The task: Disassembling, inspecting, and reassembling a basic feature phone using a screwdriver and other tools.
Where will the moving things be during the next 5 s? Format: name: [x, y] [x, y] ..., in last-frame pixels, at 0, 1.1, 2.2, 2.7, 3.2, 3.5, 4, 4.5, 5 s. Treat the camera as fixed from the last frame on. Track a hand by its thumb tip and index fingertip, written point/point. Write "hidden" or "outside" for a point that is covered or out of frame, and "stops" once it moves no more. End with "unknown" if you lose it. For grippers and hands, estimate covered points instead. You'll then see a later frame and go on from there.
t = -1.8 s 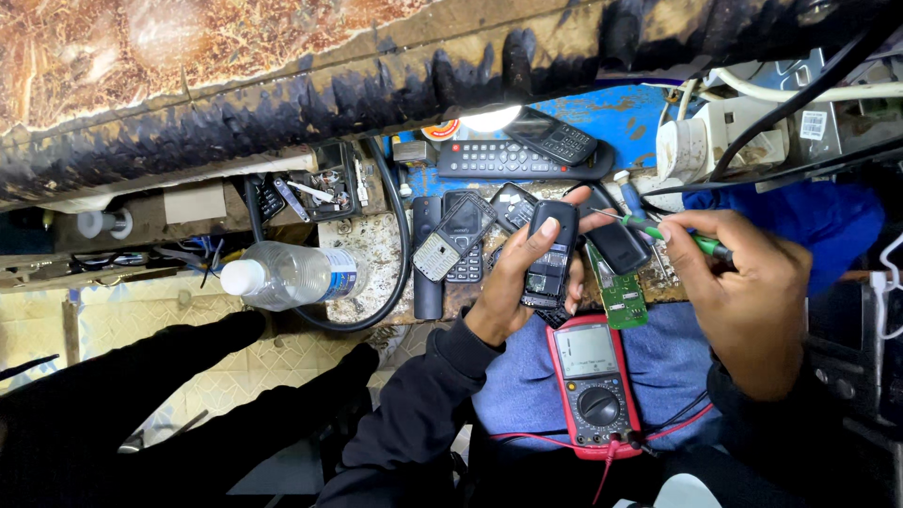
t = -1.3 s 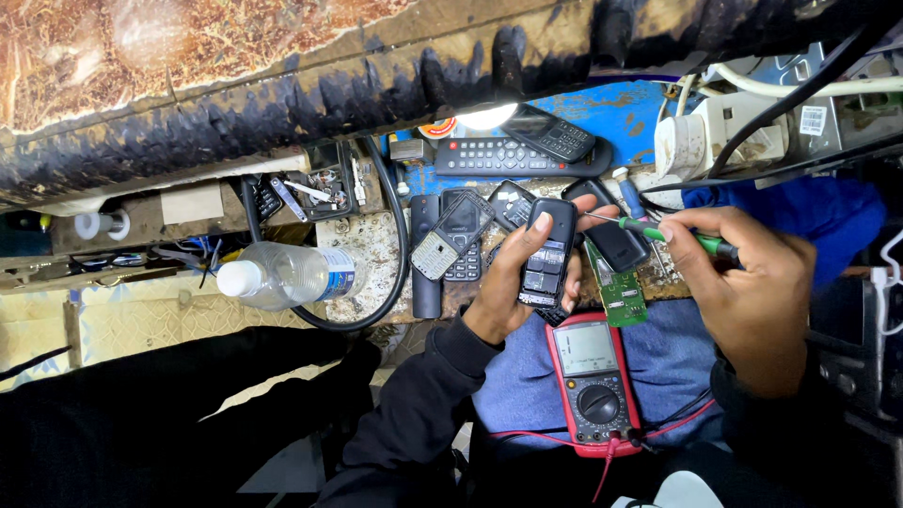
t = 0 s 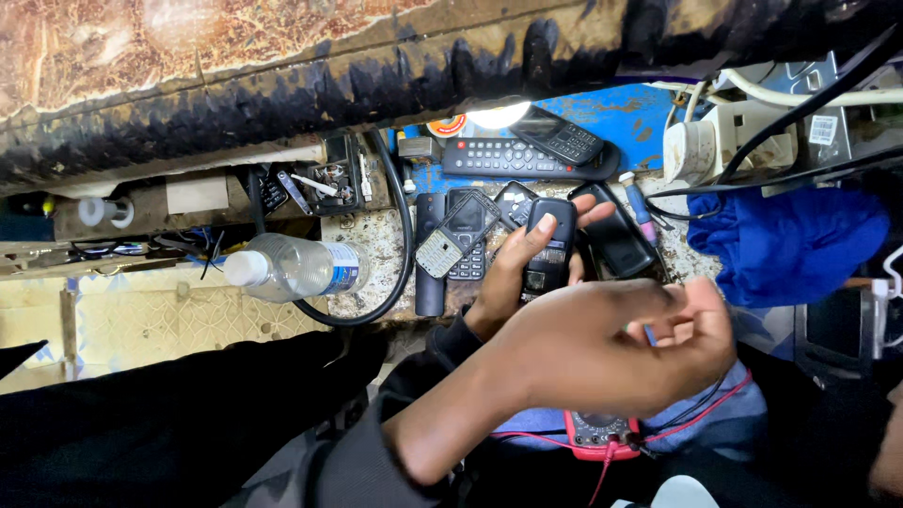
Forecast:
black feature phone with open back: [547, 248] [541, 245] [566, 266] [566, 266] [567, 265] [567, 265] [574, 268] [569, 259] [561, 263]
green-handled screwdriver: hidden hidden [688, 266] [685, 261] [686, 262] [685, 262] [684, 261] [688, 279] [690, 288]
left hand: [687, 291]/[659, 304] [790, 324]/[823, 328] [562, 235]/[609, 204] [562, 234]/[609, 205] [564, 234]/[609, 205] [565, 234]/[610, 205] [580, 243]/[612, 203] [587, 248]/[594, 196] [560, 241]/[596, 210]

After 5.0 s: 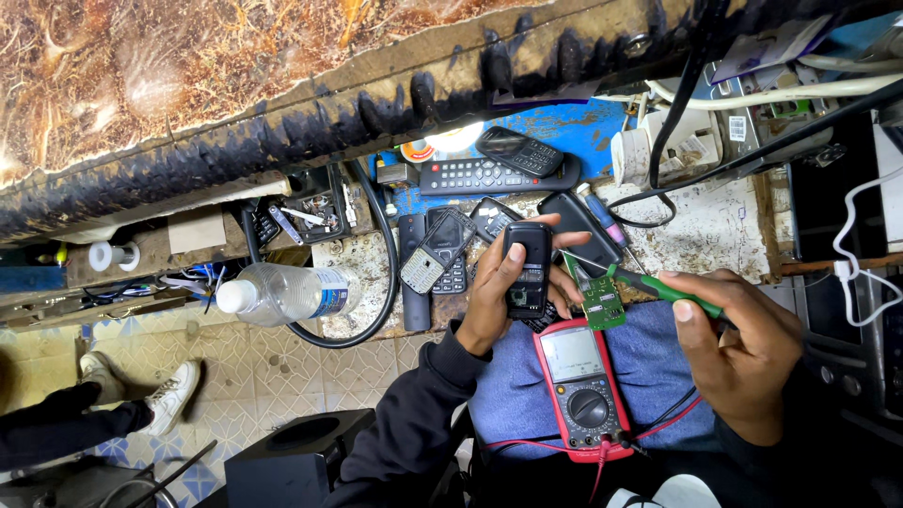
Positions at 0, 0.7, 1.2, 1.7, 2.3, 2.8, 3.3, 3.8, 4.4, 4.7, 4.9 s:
black feature phone with open back: [528, 270] [535, 269] [537, 264] [531, 259] [530, 259] [530, 254] [523, 253] [520, 253] [496, 249] stops
green-handled screwdriver: [643, 282] [641, 268] [633, 267] [631, 255] [627, 250] [623, 250] [613, 244] [609, 246] [626, 237] [620, 232] [618, 230]
left hand: [522, 248]/[558, 218] [540, 255]/[561, 217] [549, 255]/[559, 216] [542, 256]/[548, 215] [542, 253]/[547, 214] [541, 249]/[543, 212] [533, 246]/[535, 209] [531, 243]/[533, 208] [501, 228]/[506, 197] [487, 221]/[497, 193] [493, 223]/[507, 196]
right hand: [687, 299]/[670, 276] [675, 284]/[660, 264] [660, 287]/[645, 266] [646, 266]/[653, 259] [649, 257]/[660, 249] [637, 260]/[653, 249] [627, 257]/[646, 246] [619, 255]/[636, 246] [640, 244]/[633, 233] [627, 235]/[620, 224] [622, 233]/[619, 223]

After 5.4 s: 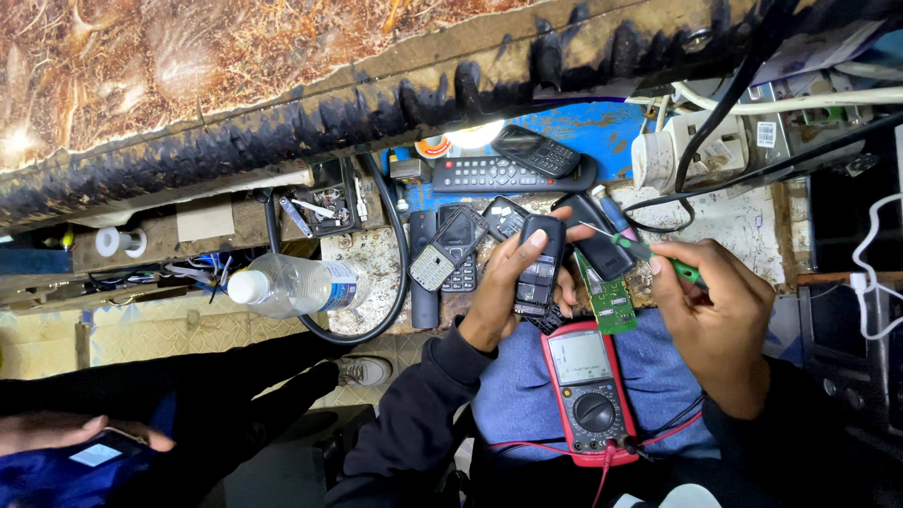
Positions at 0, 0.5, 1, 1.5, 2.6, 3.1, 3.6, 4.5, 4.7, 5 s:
black feature phone with open back: [538, 265] [534, 265] [535, 265] [542, 268] [537, 262] [501, 241] [496, 241] stops
green-handled screwdriver: [652, 255] [646, 258] [645, 257] [647, 256] [656, 257] [594, 311] [583, 311] [570, 308] [566, 310] [571, 302]
left hand: [543, 238]/[572, 212] [534, 231]/[577, 216] [541, 234]/[580, 217] [553, 243]/[582, 217] [521, 225]/[564, 201] [465, 212]/[507, 176] [465, 214]/[498, 176] [462, 225]/[478, 178] stops
right hand: [664, 259]/[656, 249] [659, 262]/[650, 253] [659, 261]/[650, 252] [660, 259]/[654, 250] [674, 266]/[666, 257] [610, 319]/[604, 307] [590, 318]/[585, 307] [569, 324]/[575, 306] [567, 323]/[572, 304] [574, 307]/[581, 297]

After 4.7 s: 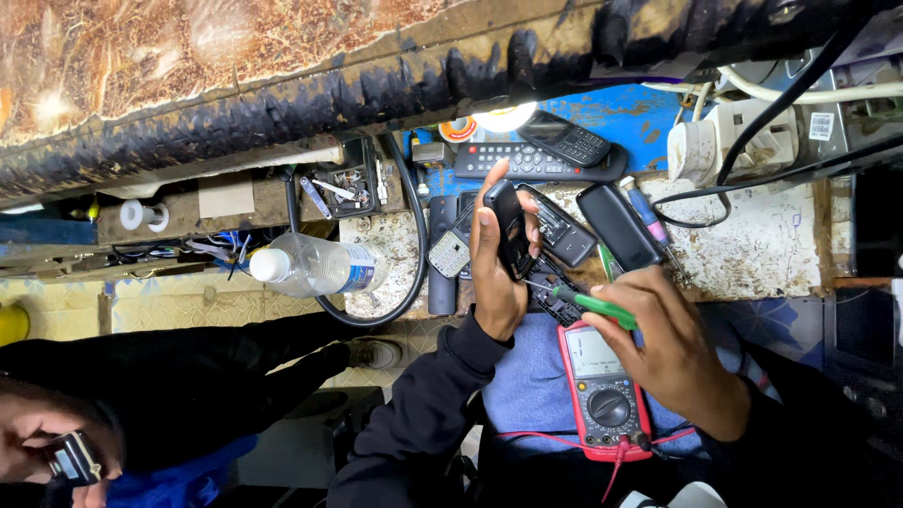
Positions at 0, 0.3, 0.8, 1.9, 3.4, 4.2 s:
black feature phone with open back: [509, 229] [513, 230] [508, 229] [507, 232] [531, 242] [545, 256]
green-handled screwdriver: [590, 302] [596, 294] [595, 295] [590, 295] [669, 232] [657, 248]
left hand: [484, 210]/[503, 164] [487, 212]/[506, 167] [483, 210]/[501, 168] [476, 212]/[494, 168] [505, 206]/[559, 187] [542, 218]/[588, 198]
right hand: [590, 316]/[597, 296] [598, 300]/[606, 290] [602, 303]/[603, 286] [599, 301]/[604, 285] [675, 237]/[667, 230] [670, 256]/[664, 250]

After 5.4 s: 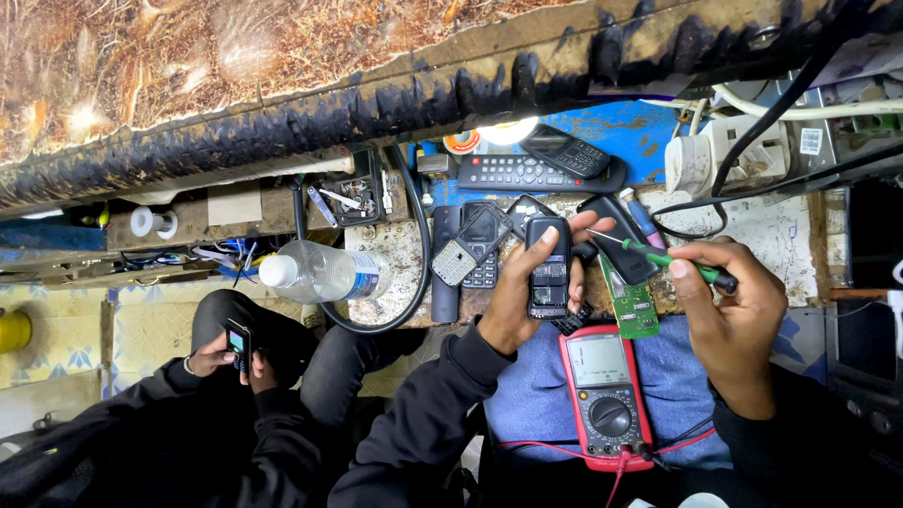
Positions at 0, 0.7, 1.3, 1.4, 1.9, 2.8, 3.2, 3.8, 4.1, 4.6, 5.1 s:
green-handled screwdriver: [663, 258] [663, 257] [662, 262] [662, 261] [661, 264] [665, 263] [670, 295] [630, 308] [627, 307] [629, 310] [622, 301]
left hand: [556, 233]/[596, 216] [556, 233]/[596, 216] [565, 239]/[598, 216] [565, 240]/[598, 217] [568, 241]/[599, 214] [544, 228]/[590, 204] [520, 220]/[592, 204] [524, 229]/[582, 193] [531, 234]/[580, 194] [541, 244]/[571, 192] [534, 243]/[561, 190]
right hand: [684, 259]/[676, 256] [683, 257]/[675, 254] [680, 265]/[672, 259] [679, 265]/[672, 260] [677, 266]/[671, 262] [682, 267]/[677, 262] [692, 300]/[689, 294] [647, 319]/[643, 309] [643, 318]/[640, 305] [642, 325]/[636, 313] [635, 319]/[644, 304]

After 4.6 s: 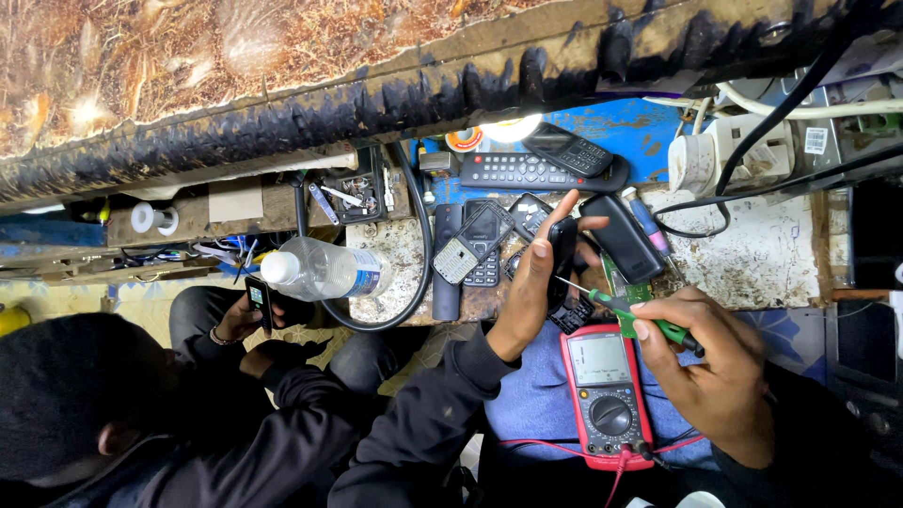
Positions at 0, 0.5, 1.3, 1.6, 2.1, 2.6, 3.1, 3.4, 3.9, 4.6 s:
black feature phone with open back: [562, 262] [555, 259] [548, 257] [547, 255] [543, 256] [543, 254] [529, 257] [533, 254] stops
green-handled screwdriver: [631, 309] [623, 300] [621, 295] [617, 299] [613, 297] [613, 295] [793, 227] [768, 229] [746, 245] [774, 229]
left hand: [543, 242]/[573, 190] [536, 242]/[563, 188] [531, 250]/[550, 187] [528, 248]/[549, 187] [527, 246]/[548, 187] [544, 233]/[554, 192] [508, 223]/[532, 199] [512, 222]/[539, 200] stops
right hand: [643, 324]/[638, 312] [637, 318]/[645, 303] [634, 314]/[647, 286] [628, 314]/[649, 314] [625, 312]/[644, 297] [626, 314]/[632, 296] [819, 252]/[817, 215] [777, 257]/[778, 221] [764, 272]/[779, 232] [630, 263]/[641, 262]

